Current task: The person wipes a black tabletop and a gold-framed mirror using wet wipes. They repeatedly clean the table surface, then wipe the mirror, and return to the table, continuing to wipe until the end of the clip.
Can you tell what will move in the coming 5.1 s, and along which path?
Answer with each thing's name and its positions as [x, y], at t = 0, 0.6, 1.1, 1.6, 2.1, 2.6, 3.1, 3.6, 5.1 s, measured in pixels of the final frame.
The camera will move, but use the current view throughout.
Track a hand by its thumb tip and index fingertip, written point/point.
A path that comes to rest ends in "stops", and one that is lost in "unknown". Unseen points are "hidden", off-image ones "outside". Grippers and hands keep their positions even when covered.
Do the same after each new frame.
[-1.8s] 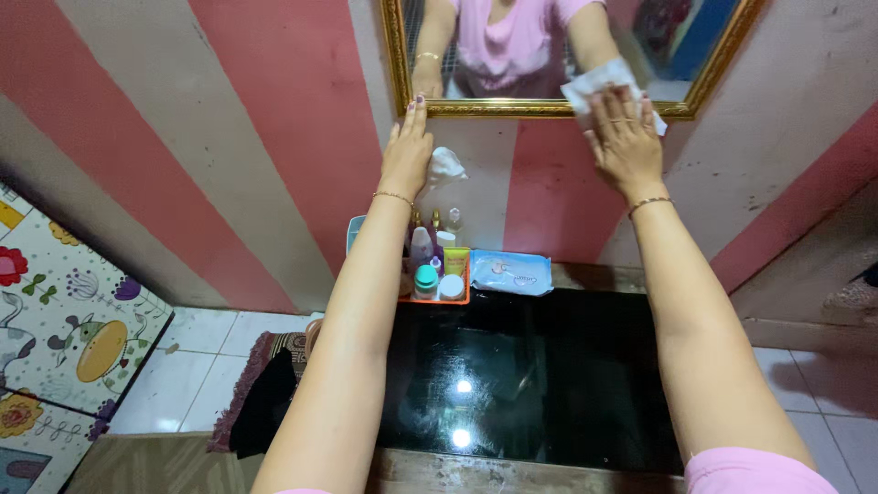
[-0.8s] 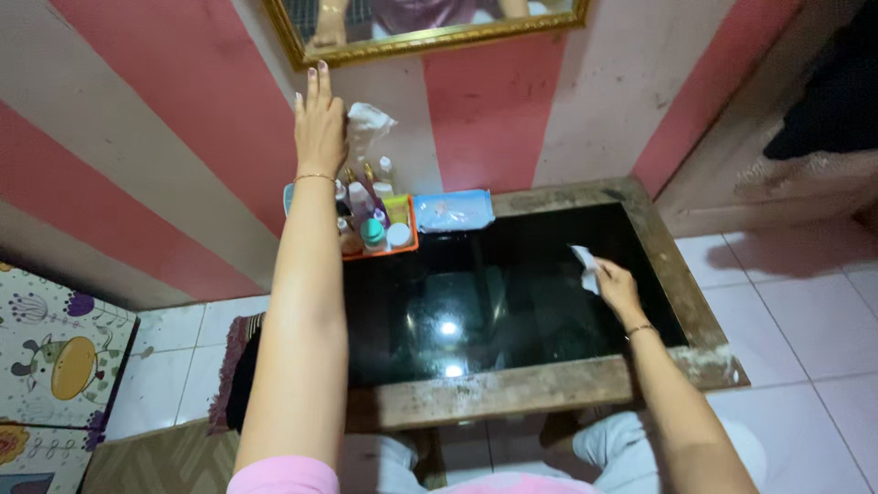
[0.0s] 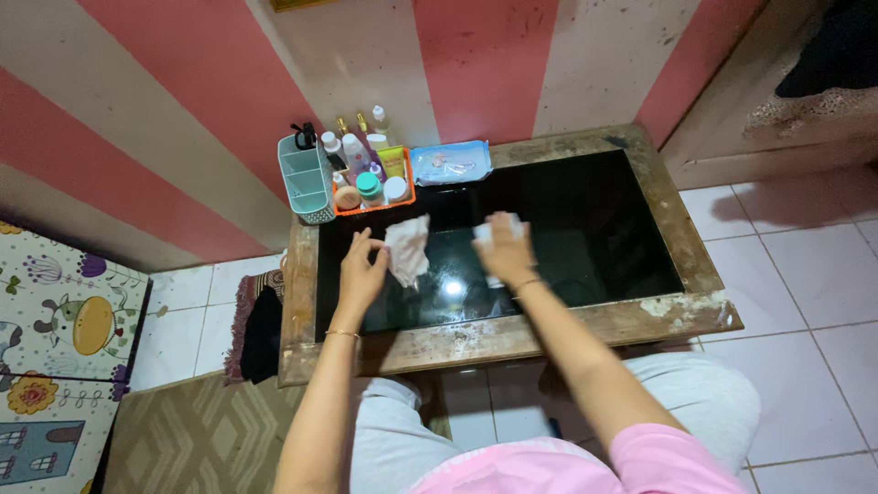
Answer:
white wet wipe: [494, 243] [673, 267] [457, 294] [712, 291] [647, 163] [646, 184] [696, 297] [675, 329] [507, 284]
crumpled white wipe: [407, 250] [400, 255] [434, 253] [477, 246] [515, 235] [518, 234] [516, 232] [518, 238] hidden
left hand: [388, 251]/[385, 246] [392, 256]/[389, 252] [417, 253]/[415, 250] [472, 257]/[470, 253] [516, 254]/[517, 242] [518, 250]/[518, 239] [519, 251]/[520, 238] [511, 250]/[512, 237] [323, 259]/[369, 238]
right hand: [476, 246]/[487, 219] [638, 241]/[664, 221] [443, 323]/[444, 295] [699, 262]/[742, 252] [646, 133]/[679, 132] [649, 159]/[670, 145] [708, 274]/[735, 262] [696, 315]/[684, 309] [479, 316]/[500, 283]

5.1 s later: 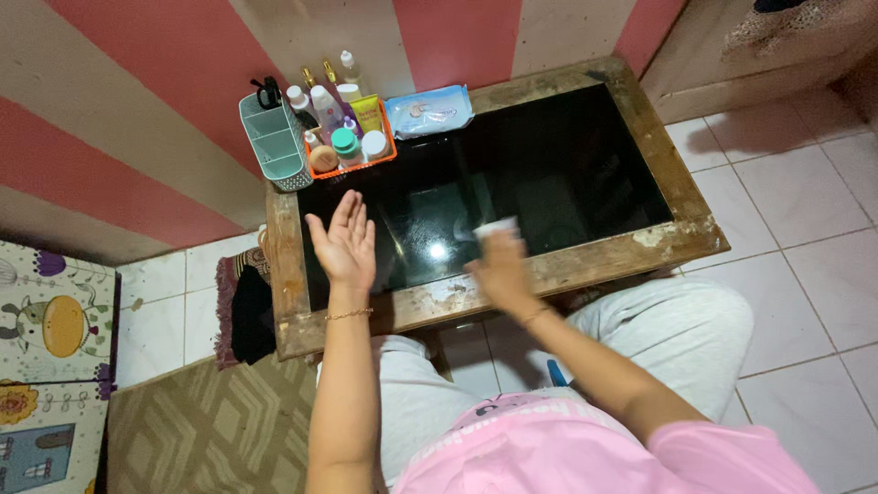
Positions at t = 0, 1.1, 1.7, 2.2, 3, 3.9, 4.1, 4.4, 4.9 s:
white wet wipe: [497, 232] [362, 290] [304, 287] [263, 220] [260, 303] [479, 202] [353, 290] [541, 234] [381, 252]
left hand: [308, 216]/[353, 192] [226, 262]/[272, 233] [232, 292]/[250, 295] [233, 328]/[235, 318] [225, 333]/[220, 324] [235, 325]/[225, 321] [241, 323]/[228, 321] [264, 308]/[240, 305] [344, 247]/[325, 228]
right hand: [470, 265]/[489, 231] [373, 329]/[358, 294] [317, 328]/[305, 294] [260, 269]/[255, 235] [273, 338]/[251, 309] [451, 235]/[471, 202] [356, 336]/[358, 293] [530, 262]/[540, 240] [389, 287]/[390, 252]

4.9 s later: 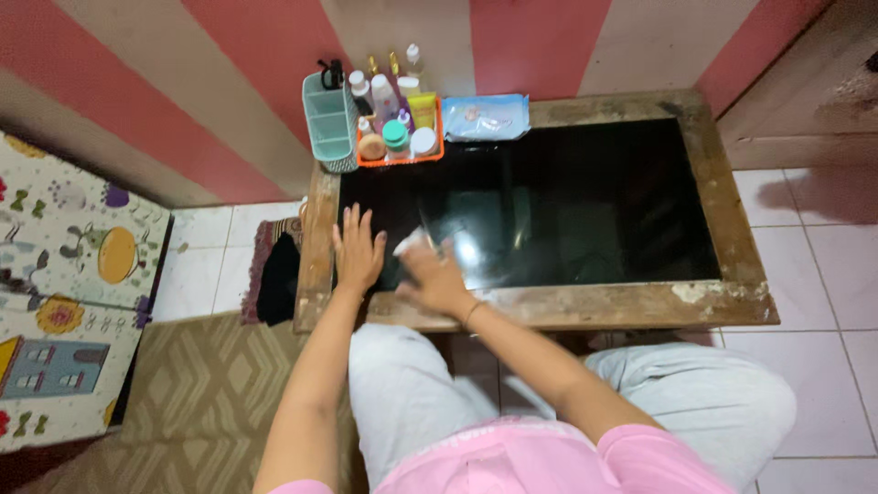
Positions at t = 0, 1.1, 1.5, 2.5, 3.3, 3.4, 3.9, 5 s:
white wet wipe: [413, 246] [529, 177] [550, 106] [734, 129] [508, 261] [594, 245] [392, 228] [468, 191]
left hand: [377, 234]/[363, 213] [356, 235]/[337, 213] [362, 231]/[341, 210] [362, 233]/[344, 213] [453, 209]/[436, 194] [450, 215]/[435, 198] [437, 221]/[427, 199] [342, 212]/[335, 198]
right hand: [415, 281]/[421, 247] [525, 216]/[526, 186] [537, 127]/[544, 104] [697, 129]/[733, 122] [493, 300]/[502, 264] [567, 273]/[583, 242] [411, 262]/[411, 233] [440, 224]/[456, 196]

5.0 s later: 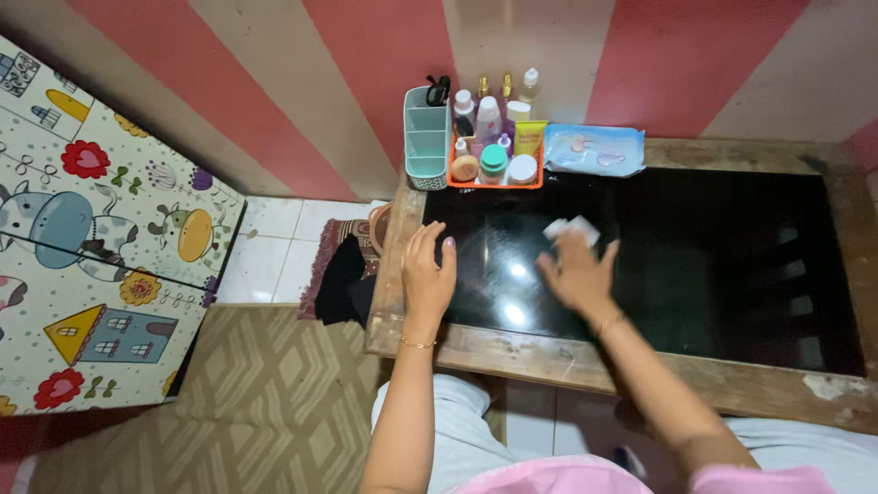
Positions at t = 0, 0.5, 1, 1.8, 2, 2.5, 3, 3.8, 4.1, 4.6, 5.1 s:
white wet wipe: [571, 232] [385, 248] [724, 228] [794, 319] outside [874, 361] [586, 260] [710, 156] [673, 205] [829, 336] outside
left hand: [449, 241]/[442, 226] [443, 248]/[437, 231] [457, 251]/[452, 235] [559, 269]/[556, 250] [584, 282]/[582, 264] [623, 316]/[625, 297] [634, 313]/[635, 291] [639, 311]/[640, 290] [643, 317]/[642, 296] [646, 326]/[645, 304] [651, 320]/[647, 295]
right hand: [535, 262]/[554, 233] [392, 265]/[395, 232] [688, 241]/[705, 226] [747, 338]/[776, 320] [825, 343]/outside [807, 351]/[854, 349] [607, 274]/[622, 244] [665, 166]/[702, 142] [646, 244]/[660, 207] [782, 359]/[819, 329] outside

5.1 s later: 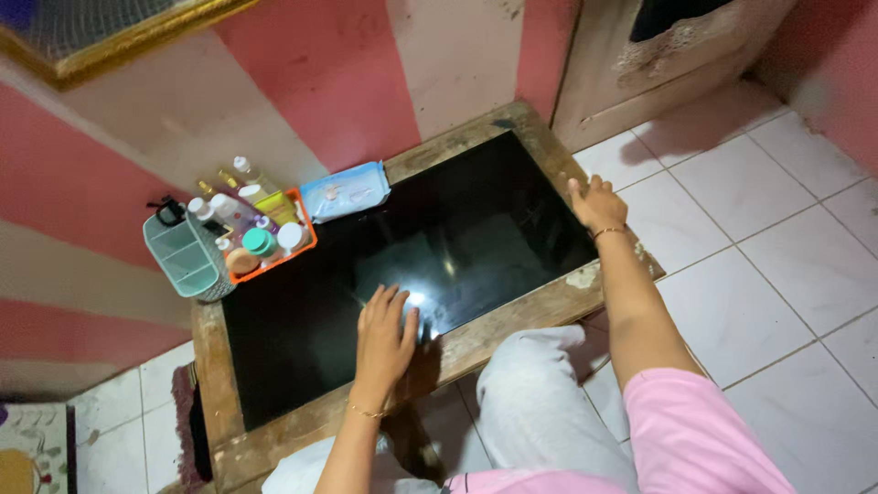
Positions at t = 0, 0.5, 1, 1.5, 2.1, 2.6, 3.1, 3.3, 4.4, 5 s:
white wet wipe: [583, 189] [543, 269] [416, 223] [499, 151] [339, 232] [360, 232] [333, 308] [342, 236] [355, 270] [423, 256]
left hand: [415, 311]/[405, 292] [432, 307]/[424, 287] [406, 290]/[397, 268] [293, 333]/[283, 320] [290, 329]/[276, 321] [285, 331]/[270, 320] [279, 333]/[267, 321] [284, 333]/[271, 321] [280, 332]/[265, 322] [279, 327]/[265, 317]
right hand: [574, 185]/[598, 179] [530, 302]/[544, 263] [414, 270]/[413, 238] [465, 178]/[480, 148] [337, 287]/[333, 245] [364, 282]/[353, 247] [365, 341]/[342, 309] [345, 286]/[341, 247] [379, 304]/[366, 278] [436, 286]/[434, 257]

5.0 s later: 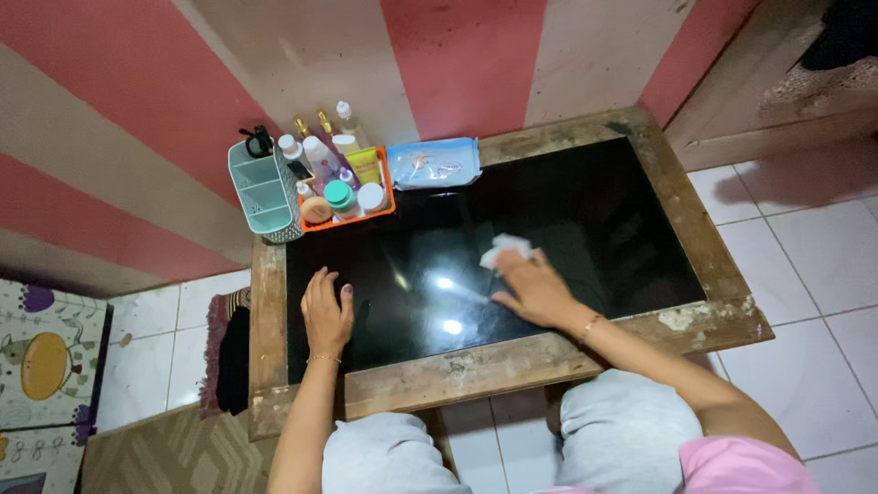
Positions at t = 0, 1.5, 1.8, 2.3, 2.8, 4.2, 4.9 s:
white wet wipe: [505, 251] [662, 171] [553, 243] [530, 254] [453, 211] [327, 290] [313, 247]
left hand: [347, 287]/[333, 273] [346, 287]/[336, 274] [348, 290]/[335, 277] [345, 291]/[332, 277] [348, 292]/[333, 280] [316, 300]/[314, 287] [257, 329]/[248, 326]
right hand: [508, 285]/[513, 253] [624, 182]/[651, 164] [558, 260]/[550, 236] [552, 213]/[549, 203] [441, 255]/[444, 220] [338, 316]/[328, 296] [310, 267]/[309, 254]

